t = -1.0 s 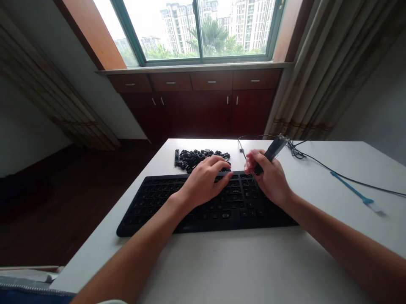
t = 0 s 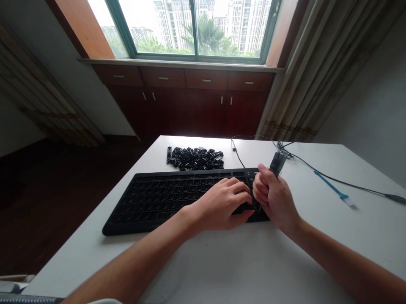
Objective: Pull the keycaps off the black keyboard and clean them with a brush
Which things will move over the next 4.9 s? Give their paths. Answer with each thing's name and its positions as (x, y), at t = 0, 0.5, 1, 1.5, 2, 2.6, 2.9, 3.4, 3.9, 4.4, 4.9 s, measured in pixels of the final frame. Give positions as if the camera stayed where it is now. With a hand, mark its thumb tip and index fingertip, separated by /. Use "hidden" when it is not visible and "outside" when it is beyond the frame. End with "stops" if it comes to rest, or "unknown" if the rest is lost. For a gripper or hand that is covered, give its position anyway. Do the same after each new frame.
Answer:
dark keycap puller: (275, 169) (272, 183) (269, 183) (280, 188) (282, 191) (299, 174) (298, 169) (283, 168) (285, 167) (281, 167) (278, 170)
left hand: (253, 213)/(253, 207) (258, 224)/(261, 192) (259, 232)/(268, 188) (259, 226)/(268, 188) (290, 233)/(269, 185) (272, 232)/(258, 189) (261, 212)/(257, 205) (209, 161)/(211, 158) (236, 180)/(233, 176) (250, 205)/(252, 189) (249, 202)/(246, 196)
right hand: (257, 165)/(266, 189) (254, 178)/(260, 201) (246, 181)/(255, 202) (256, 181)/(263, 205) (254, 184)/(263, 204) (269, 171)/(280, 193) (272, 166)/(283, 186) (268, 164)/(266, 178) (276, 160)/(269, 173) (270, 162)/(263, 178) (263, 166)/(262, 172)

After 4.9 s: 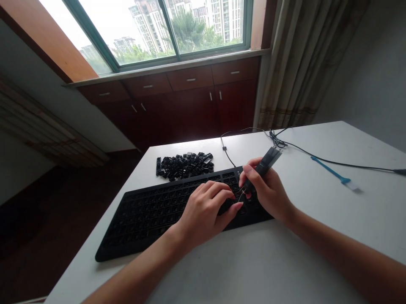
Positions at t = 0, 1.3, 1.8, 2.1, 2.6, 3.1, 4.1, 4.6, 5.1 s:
dark keycap puller: (262, 168) (261, 169) (261, 172) (256, 173) (257, 169) (241, 159) (243, 164) (231, 171) (216, 177)
black keyboard: (189, 209) (189, 209) (189, 209) (189, 209) (189, 209) (189, 209) (189, 209) (189, 209) (180, 214)
left hand: (239, 206)/(235, 200) (237, 200)/(233, 197) (235, 202)/(231, 202) (235, 201)/(231, 201) (236, 200)/(233, 199) (237, 222)/(232, 202) (235, 217)/(235, 202) (236, 216)/(227, 203) (247, 226)/(218, 172)
right hand: (245, 166)/(247, 172) (249, 164)/(249, 176) (248, 167)/(247, 175) (246, 166)/(244, 178) (248, 161)/(244, 176) (228, 157)/(236, 170) (229, 166)/(236, 178) (218, 180)/(226, 190) (207, 187)/(216, 196)

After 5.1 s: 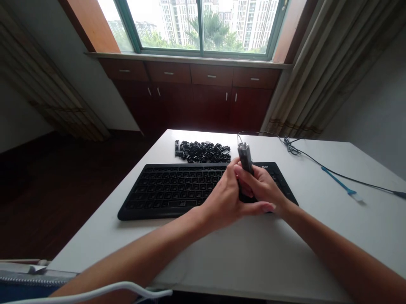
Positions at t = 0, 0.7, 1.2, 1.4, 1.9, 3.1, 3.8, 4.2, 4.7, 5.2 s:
dark keycap puller: (246, 162) (271, 164) (290, 153) (290, 153) (285, 152) (273, 160) (266, 163) (274, 171) (286, 162) (293, 155)
black keycap: hidden hidden hidden (250, 193) (208, 155) hidden hidden hidden hidden hidden
left hand: (272, 208)/(246, 159) (274, 190)/(267, 172) (264, 208)/(256, 180) (257, 198)/(254, 192) (214, 157)/(216, 153) (256, 205)/(247, 203) (276, 216)/(260, 166) (275, 205)/(263, 171) (278, 219)/(259, 173) (272, 238)/(274, 227)
right hand: (238, 169)/(241, 180) (252, 165)/(259, 186) (279, 149)/(276, 173) (278, 150)/(278, 174) (273, 151)/(270, 170) (261, 161)/(265, 178) (253, 168)/(257, 186) (256, 173)/(262, 190) (271, 162)/(269, 188) (278, 153)/(278, 176)

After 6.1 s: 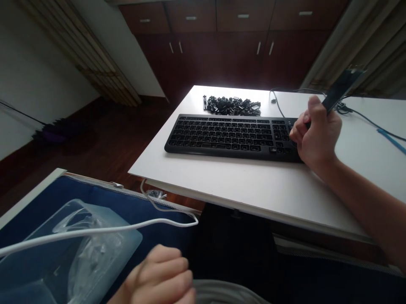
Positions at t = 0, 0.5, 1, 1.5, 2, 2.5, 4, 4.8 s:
dark keycap puller: (336, 93) (333, 93) (332, 95) (334, 94) (336, 93) (320, 98) (301, 110) (336, 95)
left hand: (229, 259)/(224, 238) (230, 234)/(234, 234) unknown

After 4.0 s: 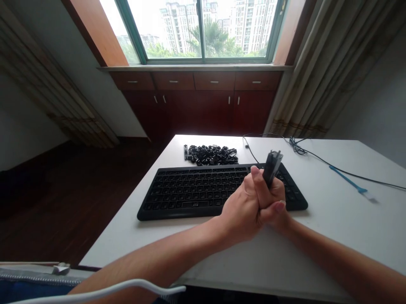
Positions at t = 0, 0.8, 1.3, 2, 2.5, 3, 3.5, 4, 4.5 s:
dark keycap puller: (270, 170) (292, 157) (276, 162) (277, 166) (296, 157) (297, 155) (291, 156) (284, 150) (280, 156)
black keycap: hidden hidden hidden hidden (258, 247) (236, 192) (224, 159) hidden hidden
left hand: (283, 206)/(271, 180) (265, 205)/(258, 199) (270, 224)/(261, 175) (281, 204)/(270, 172) (267, 263)/(268, 213) (266, 230)/(250, 229) (226, 161)/(223, 162) (227, 164)/(225, 158) (251, 190)/(249, 177)
right hand: (253, 173)/(261, 191) (272, 156)/(280, 178) (260, 164)/(262, 184) (258, 172)/(262, 191) (279, 155)/(280, 177) (278, 155)/(281, 175) (273, 156)/(278, 175) (271, 154)/(271, 163) (273, 156)/(271, 162)

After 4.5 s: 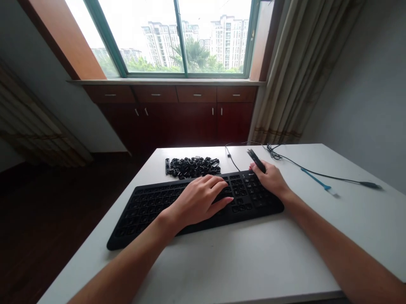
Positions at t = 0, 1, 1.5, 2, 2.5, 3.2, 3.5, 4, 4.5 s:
dark keycap puller: (258, 163) (269, 156) (273, 155) (283, 154) (277, 158) (251, 155) (251, 155) (244, 165) hidden
left hand: (231, 200)/(230, 187) (236, 199)/(233, 184) (244, 195)/(242, 185) (261, 216)/(256, 192) (262, 219)/(256, 192) (263, 216)/(256, 194) (261, 211)/(255, 194) (268, 222)/(259, 215) (279, 222)/(280, 192)
right hand: (252, 164)/(251, 169) (261, 154)/(258, 158) (267, 154)/(262, 159) (272, 155)/(271, 149) (269, 155)/(269, 169) (244, 158)/(251, 169) (242, 161)/(249, 175) (234, 169)/(243, 183) unknown

